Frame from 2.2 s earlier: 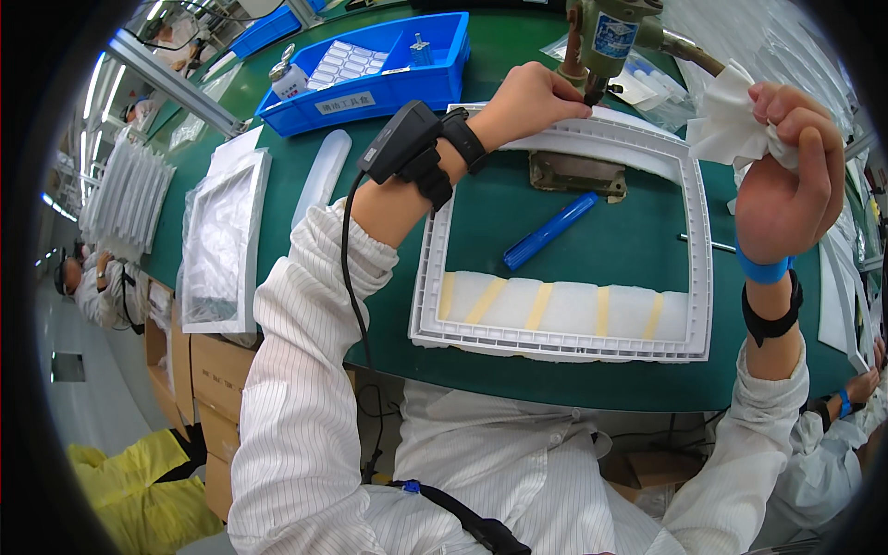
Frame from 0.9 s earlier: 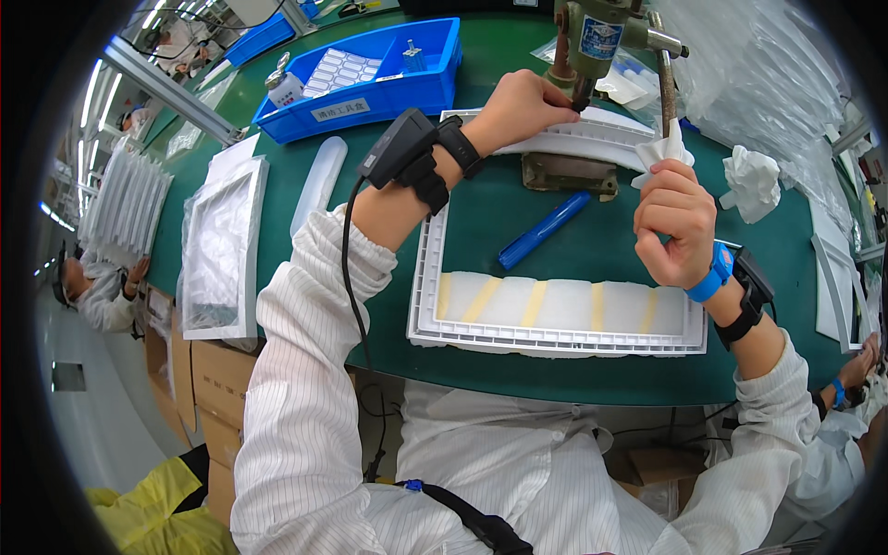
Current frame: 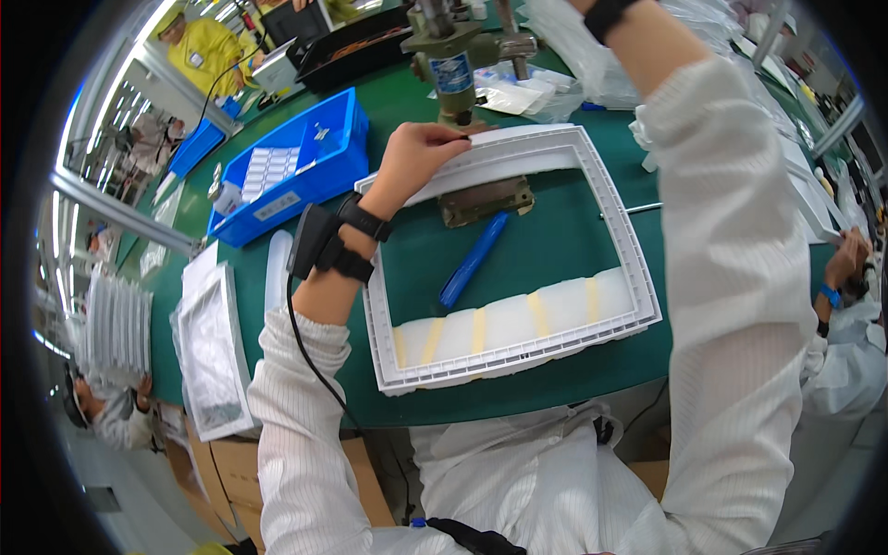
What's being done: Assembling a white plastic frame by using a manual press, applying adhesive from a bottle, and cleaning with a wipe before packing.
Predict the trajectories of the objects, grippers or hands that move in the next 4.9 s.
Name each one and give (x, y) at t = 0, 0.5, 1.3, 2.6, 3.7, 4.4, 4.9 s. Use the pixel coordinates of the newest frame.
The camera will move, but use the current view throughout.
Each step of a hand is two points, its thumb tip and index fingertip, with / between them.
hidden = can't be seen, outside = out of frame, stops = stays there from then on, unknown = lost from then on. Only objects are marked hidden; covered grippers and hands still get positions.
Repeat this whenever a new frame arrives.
white plastic frame: (505, 253) (474, 258) (474, 302) (500, 262) (494, 271) stops
cloth-wrapped press lever: (508, 17) (453, 20) (453, 20) (453, 20) (480, 2) (428, 32) (288, 162)
small black strip: hidden (313, 241) (322, 395) hidden (454, 139) (455, 140) hidden
left hand: (453, 152)/(445, 147) (309, 239)/(317, 230) (324, 396)/(326, 395) (553, 491)/(559, 485) (452, 144)/(446, 141) stops
right hand: outside (613, 193)/(630, 195) (631, 221)/(640, 219) (501, 145)/(494, 137) outside unknown

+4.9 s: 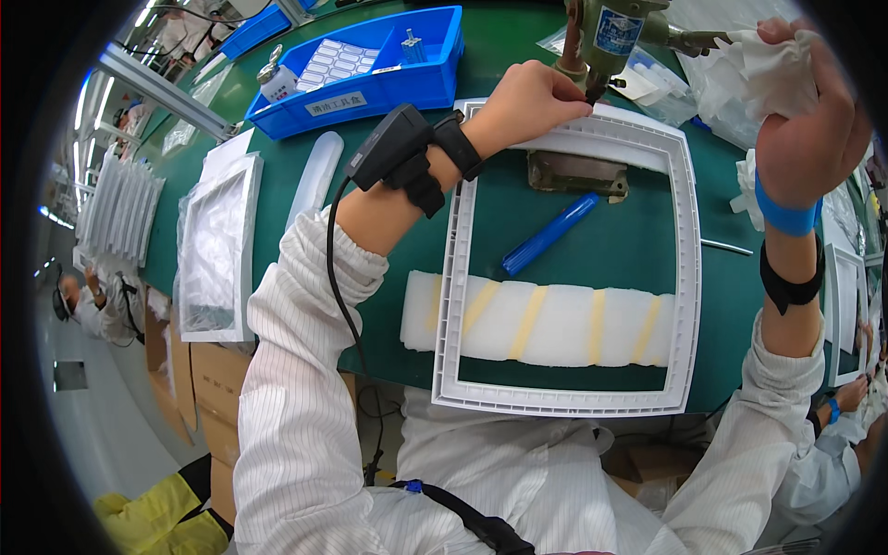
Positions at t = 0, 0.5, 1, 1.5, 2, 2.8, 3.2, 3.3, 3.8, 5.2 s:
cloth-wrapped press lever: (742, 53) (739, 82) (722, 120) (719, 123) (708, 125) (693, 125) (692, 124) (691, 125) (693, 126) outside
left hand: (590, 112)/(576, 100) (591, 113)/(577, 99) (591, 114)/(575, 101) (589, 115)/(576, 103) (590, 118)/(574, 103) (588, 117)/(572, 103) (587, 116)/(572, 102) (587, 117)/(572, 103) (586, 116)/(573, 102) (417, 126)/(425, 116)

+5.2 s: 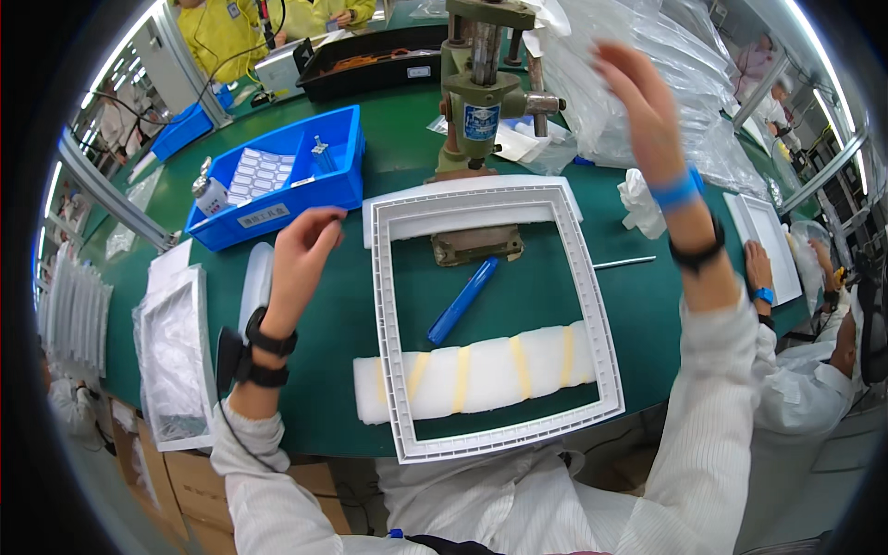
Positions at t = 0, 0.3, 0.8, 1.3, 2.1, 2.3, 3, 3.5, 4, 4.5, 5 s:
crumpled white wipe: (640, 203) (640, 203) (637, 209) (602, 204) (515, 290) (504, 284) (485, 279) (435, 238) (487, 271) stops
small glue bottle: hidden hidden (664, 227) (620, 222) (567, 282) (545, 306) (553, 299) (570, 297) (559, 303) (566, 298) (569, 296)
left hand: (340, 227)/(346, 217) (351, 264)/(355, 249) (347, 232)/(352, 218) (353, 240)/(362, 230) (507, 279)/(513, 253) (493, 272)/(494, 257) (480, 250)/(482, 246) (428, 211)/(432, 209) (475, 260)/(477, 249) (467, 254)/(478, 250) (467, 250)/(480, 235)
right hand: (613, 72)/(602, 53) (689, 225)/(694, 211) (646, 233)/(652, 214) (612, 229)/(617, 212) (537, 323)/(529, 305) (538, 328)/(534, 298) (553, 323)/(545, 291) (575, 321)/(555, 297) (558, 328)/(546, 294) (561, 316)/(548, 275) (569, 318)/(556, 273)

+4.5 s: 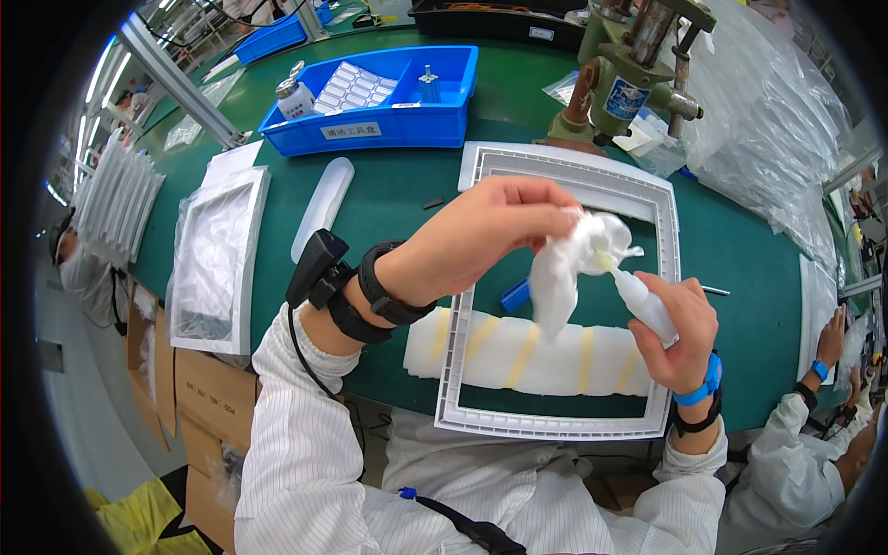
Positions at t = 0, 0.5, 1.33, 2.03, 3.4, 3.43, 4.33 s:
white plastic frame: (562, 289) (562, 289) (562, 289) (561, 305) (554, 323) (556, 322) (507, 303)
crumpled white wipe: (577, 258) (581, 256) (414, 205) stops
small glue bottle: (647, 307) (651, 306) (636, 458) (628, 463) (627, 466) (626, 465) (701, 421)
left hand: (571, 231)/(580, 231) (574, 228)/(587, 216) (378, 284)/(394, 279) (518, 424)/(537, 392) (518, 426)/(536, 391) (521, 427)/(538, 390) (443, 409)/(452, 383)
right hand: (634, 323)/(638, 278) (642, 327)/(646, 278) (630, 475)/(652, 438) (628, 481)/(642, 439) (624, 484)/(639, 444) (624, 482)/(638, 442) (699, 436)/(701, 407)

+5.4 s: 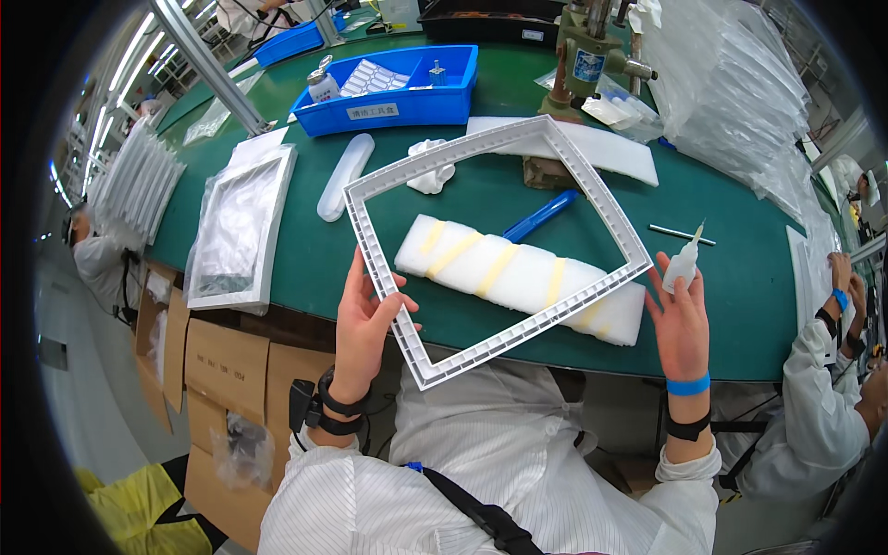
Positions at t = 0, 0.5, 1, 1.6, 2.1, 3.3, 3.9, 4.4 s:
white plastic frame: (493, 244) (508, 236) (528, 210) (538, 222) (534, 225) (522, 239) stops
small glue bottle: (681, 266) (698, 275) (683, 337) (698, 331) (626, 367) (628, 369) (623, 365) (614, 367)
left hand: (397, 296)/(368, 245) (398, 277)/(376, 221) (426, 192)/(432, 154) (446, 302)/(422, 225) (522, 325)/(531, 300) (526, 312)/(536, 302) (527, 312)/(535, 303) (520, 317)/(532, 303)
right hand: (685, 279)/(681, 255) (694, 288)/(684, 268) (683, 346)/(682, 318) (696, 342)/(698, 315) (620, 382)/(639, 353) (616, 377)/(644, 344) (610, 375)/(641, 340) (596, 381)/(626, 335)

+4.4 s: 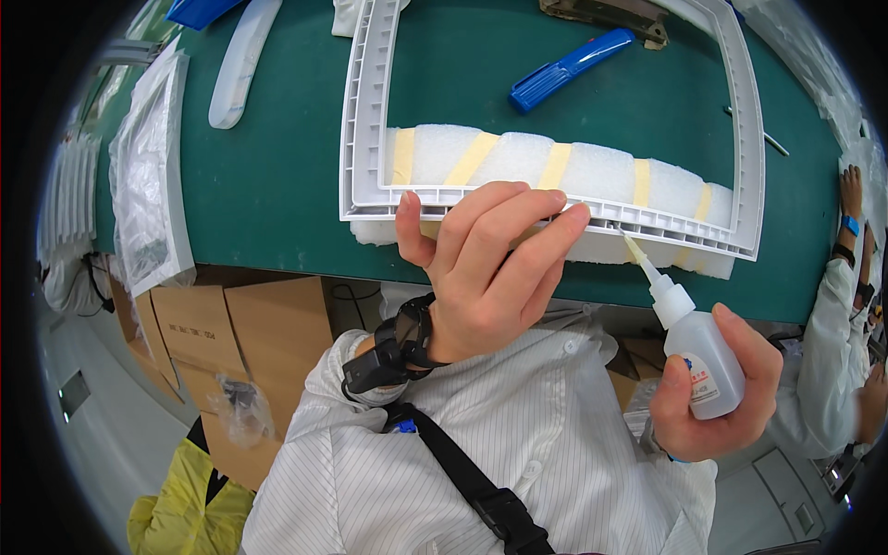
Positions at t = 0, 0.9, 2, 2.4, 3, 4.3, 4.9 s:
white plastic frame: (555, 105) (598, 54) (602, 93) (594, 74) (600, 114) (586, 132) (582, 131)
small glue bottle: (698, 354) (790, 255) (766, 290) (746, 319) (765, 319) (677, 356) (693, 363)
left hand: (549, 231)/(575, 215) (364, 117)/(355, 73) outside outside (446, 249)/(438, 148) (478, 249)/(475, 223) unknown
right hand: (666, 363)/(726, 311) (784, 276)/(781, 230) (769, 305)/(765, 260) (743, 335)/(745, 284) (758, 332)/(758, 286) (663, 376)/(695, 326) (681, 375)/(708, 326)

